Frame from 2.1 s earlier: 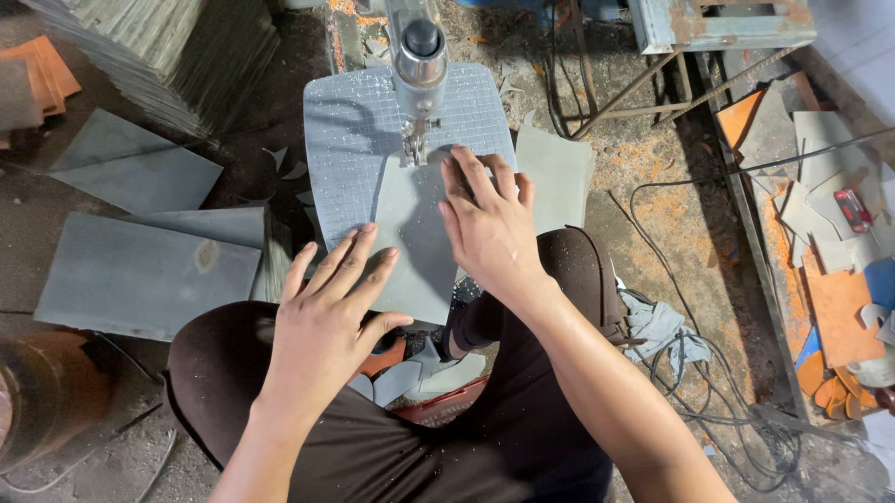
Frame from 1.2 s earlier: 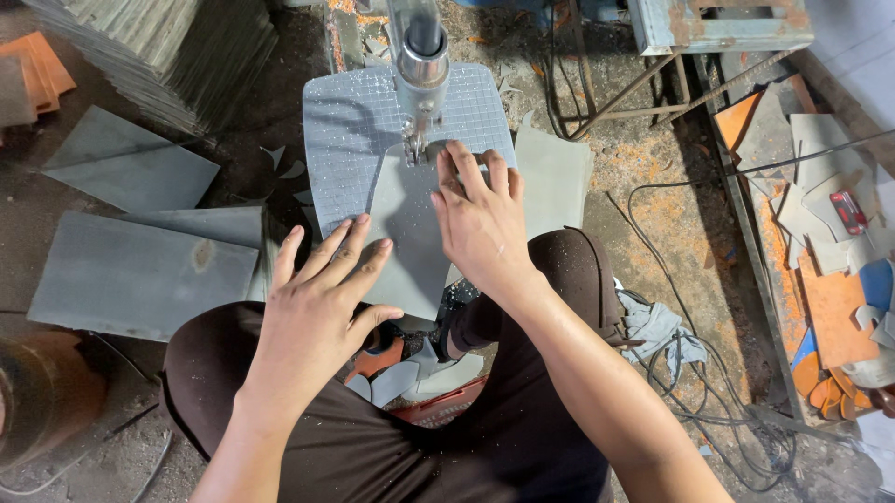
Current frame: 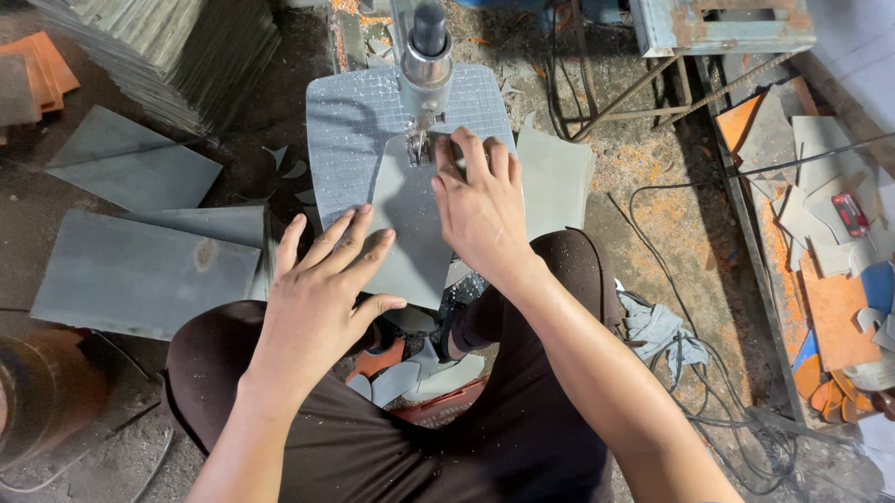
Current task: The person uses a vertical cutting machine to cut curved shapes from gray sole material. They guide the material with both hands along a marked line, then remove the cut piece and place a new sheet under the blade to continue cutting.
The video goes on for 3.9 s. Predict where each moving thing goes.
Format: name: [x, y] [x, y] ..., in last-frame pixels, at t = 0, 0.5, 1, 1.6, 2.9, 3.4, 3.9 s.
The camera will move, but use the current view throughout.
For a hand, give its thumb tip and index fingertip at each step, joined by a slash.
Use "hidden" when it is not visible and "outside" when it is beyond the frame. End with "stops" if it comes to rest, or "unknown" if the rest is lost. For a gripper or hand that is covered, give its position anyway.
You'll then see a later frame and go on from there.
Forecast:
gray sole material sheet: [417, 219] [417, 215] [416, 211] [416, 207] [413, 197] [414, 195] [420, 192]
left hand: [403, 301]/[387, 236] [400, 300]/[384, 232] [388, 292]/[385, 229] [387, 287]/[382, 223] [384, 277]/[377, 214] [385, 274]/[373, 211] [395, 276]/[376, 218]
right hand: [437, 184]/[440, 154] [437, 181]/[439, 147] [435, 176]/[440, 146] [434, 170]/[438, 144] [432, 159]/[436, 144] [445, 183]/[457, 139] [415, 281]/[465, 190]

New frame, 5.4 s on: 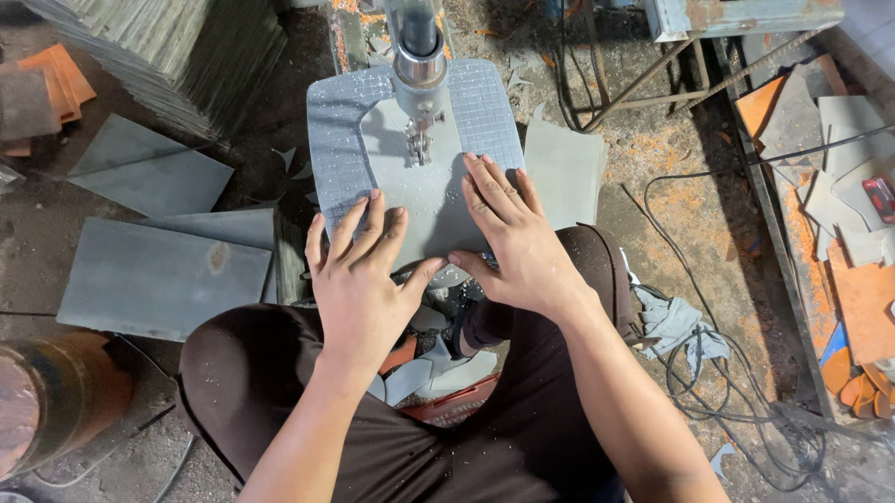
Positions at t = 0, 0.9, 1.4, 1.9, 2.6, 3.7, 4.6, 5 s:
gray sole material sheet: [418, 177] [416, 175] [418, 171] [416, 168] [414, 163] [416, 159] [411, 153] [411, 150]
left hand: [437, 263]/[400, 214] [402, 264]/[386, 210] [408, 260]/[388, 210] [404, 256]/[385, 208] [401, 251]/[382, 205] [398, 242]/[378, 199] [403, 237]/[379, 201] [403, 235]/[380, 200]
right hand: [456, 262]/[469, 184] [453, 252]/[465, 178] [455, 245]/[466, 176] [453, 242]/[464, 177] [449, 237]/[462, 171] [444, 235]/[461, 168] [447, 224]/[455, 167] [448, 221]/[456, 165]

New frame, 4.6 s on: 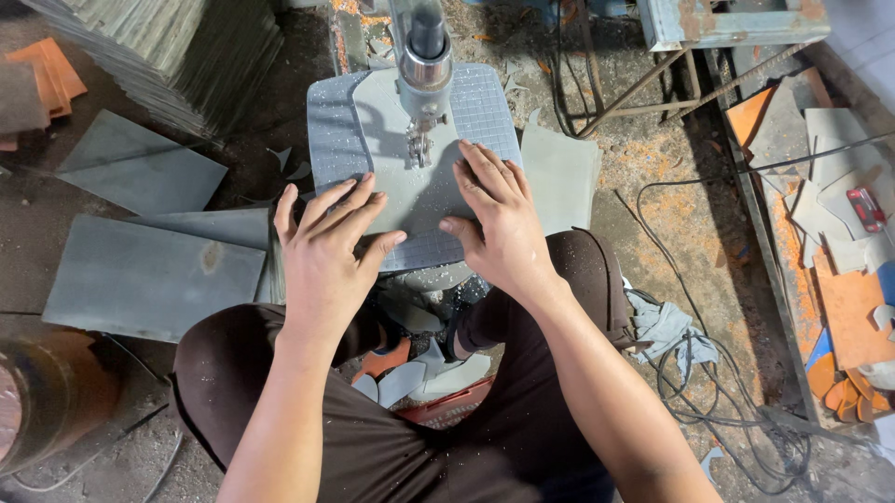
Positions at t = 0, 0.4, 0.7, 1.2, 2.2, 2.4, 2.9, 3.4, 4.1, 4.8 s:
gray sole material sheet: [413, 154] [412, 151] [410, 148] [409, 144] [404, 139] [401, 136] [398, 132] [396, 130] [391, 121] [384, 120]
left hand: [403, 238]/[379, 201] [403, 235]/[380, 200] [402, 232]/[379, 198] [403, 227]/[381, 195] [410, 222]/[386, 195] [410, 221]/[386, 195] [410, 218]/[386, 193] [408, 214]/[383, 189] [409, 209]/[384, 186] [402, 222]/[385, 193]
right hand: [447, 225]/[455, 168] [448, 222]/[457, 166] [447, 220]/[451, 170] [450, 215]/[453, 167] [458, 207]/[454, 158] [459, 204]/[451, 155] [456, 203]/[450, 152] [455, 198]/[448, 150] [456, 190]/[445, 140] [455, 182]/[444, 132]

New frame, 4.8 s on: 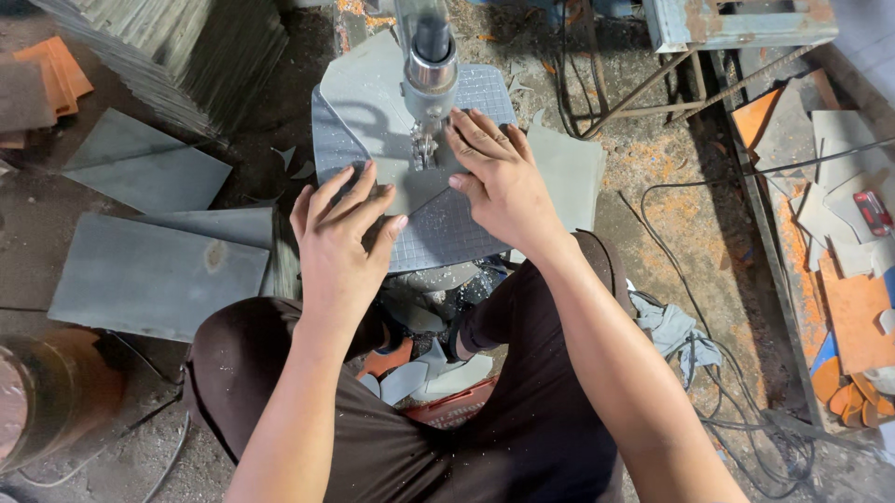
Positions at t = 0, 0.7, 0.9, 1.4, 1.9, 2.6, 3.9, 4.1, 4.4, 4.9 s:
gray sole material sheet: [387, 120] [386, 116] [383, 118] [380, 118] [377, 119] [368, 119] [362, 116] [359, 117] [358, 121] [353, 127]
left hand: [405, 222]/[388, 193] [407, 214]/[396, 199] [405, 223]/[395, 197] [409, 216]/[397, 196] [412, 217]/[401, 195] [410, 219]/[404, 193] [317, 105]/[297, 132] [316, 104]/[295, 133] [314, 117]/[292, 150] [310, 124]/[292, 155]
right hand: [458, 182]/[447, 132] [452, 212]/[466, 164] [453, 208]/[463, 161] [451, 202]/[462, 155] [449, 197]/[460, 146] [456, 181]/[455, 133] [413, 213]/[454, 137] [417, 215]/[453, 137] [422, 216]/[452, 139] [429, 211]/[452, 141]

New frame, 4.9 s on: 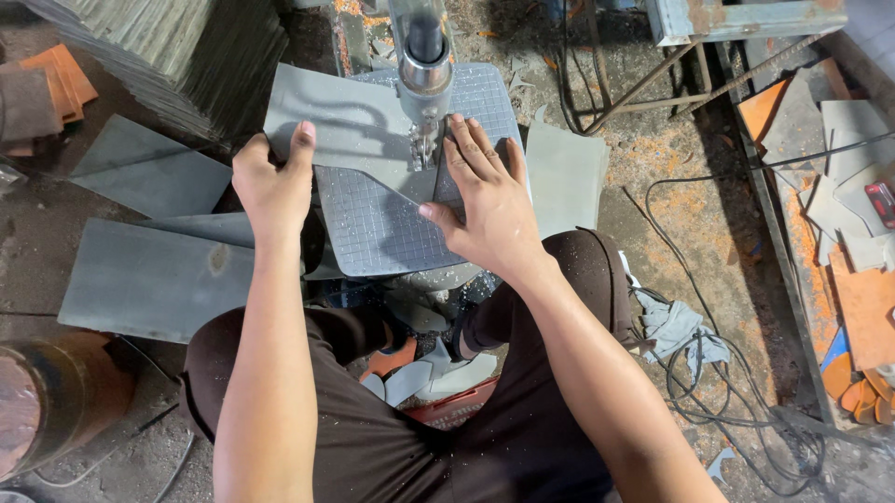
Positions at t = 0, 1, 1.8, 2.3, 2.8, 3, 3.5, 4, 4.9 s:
gray sole material sheet: [351, 127] [348, 130] [340, 141] [335, 153] [332, 173] [333, 182] [340, 197] [340, 195] [348, 205]
left hand: [308, 125]/[291, 156] [305, 128]/[281, 176] [299, 154]/[272, 152] [301, 179]/[289, 184] [288, 226]/[302, 230] [295, 245]/[312, 250] [320, 265]/[332, 277] [328, 265]/[338, 279] [353, 277]/[362, 290]
right hand: [428, 212]/[451, 140] [433, 203]/[451, 139] [442, 197]/[453, 138] [448, 194]/[454, 139] [452, 186]/[457, 145] [457, 181]/[457, 146] [457, 173]/[453, 162] [451, 199]/[453, 166] [452, 192]/[452, 156]

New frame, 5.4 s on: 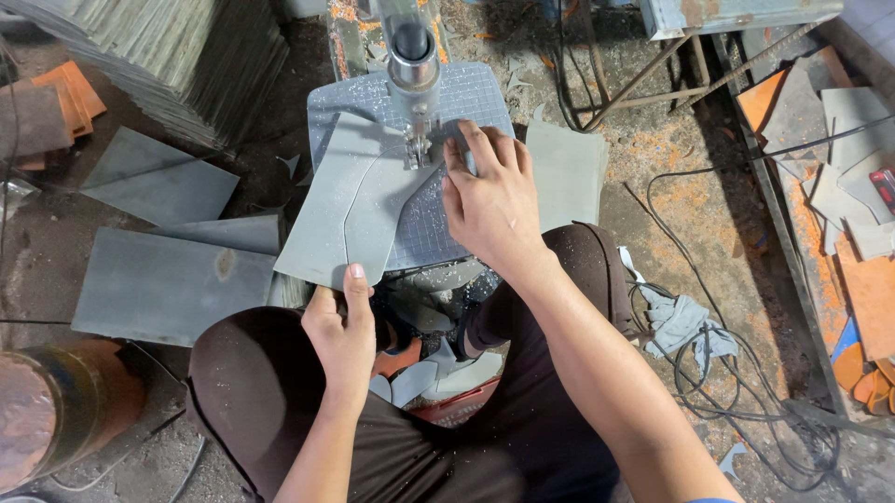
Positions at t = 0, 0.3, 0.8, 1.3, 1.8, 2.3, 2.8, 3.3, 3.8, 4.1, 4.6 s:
gray sole material sheet: [348, 200] [349, 198] [346, 194] [343, 189] [343, 188] [342, 186] [340, 183] [328, 170] [334, 150] [365, 120] [384, 90]
curved gray sole piece: hidden hidden hidden hidden hidden hidden hidden [364, 191] [367, 208] [373, 233] [437, 353]
left hand: [357, 269]/[366, 280] [359, 268]/[365, 279] [354, 263]/[357, 269] [352, 257]/[346, 285] [358, 257]/[346, 281] [360, 252]/[345, 273] [358, 253]/[334, 306] [353, 242]/[326, 291] [362, 267]/[342, 280] [385, 292]/[366, 287] [393, 391]/[394, 368]
right hand: [450, 184]/[449, 149] [451, 185]/[449, 146] [448, 183]/[449, 145] [448, 182]/[447, 141] [448, 178]/[447, 137] [448, 177]/[447, 134] [447, 174]/[446, 130] [446, 170]/[447, 127] [450, 176]/[459, 142] [460, 168]/[478, 160] [461, 162]/[482, 156]

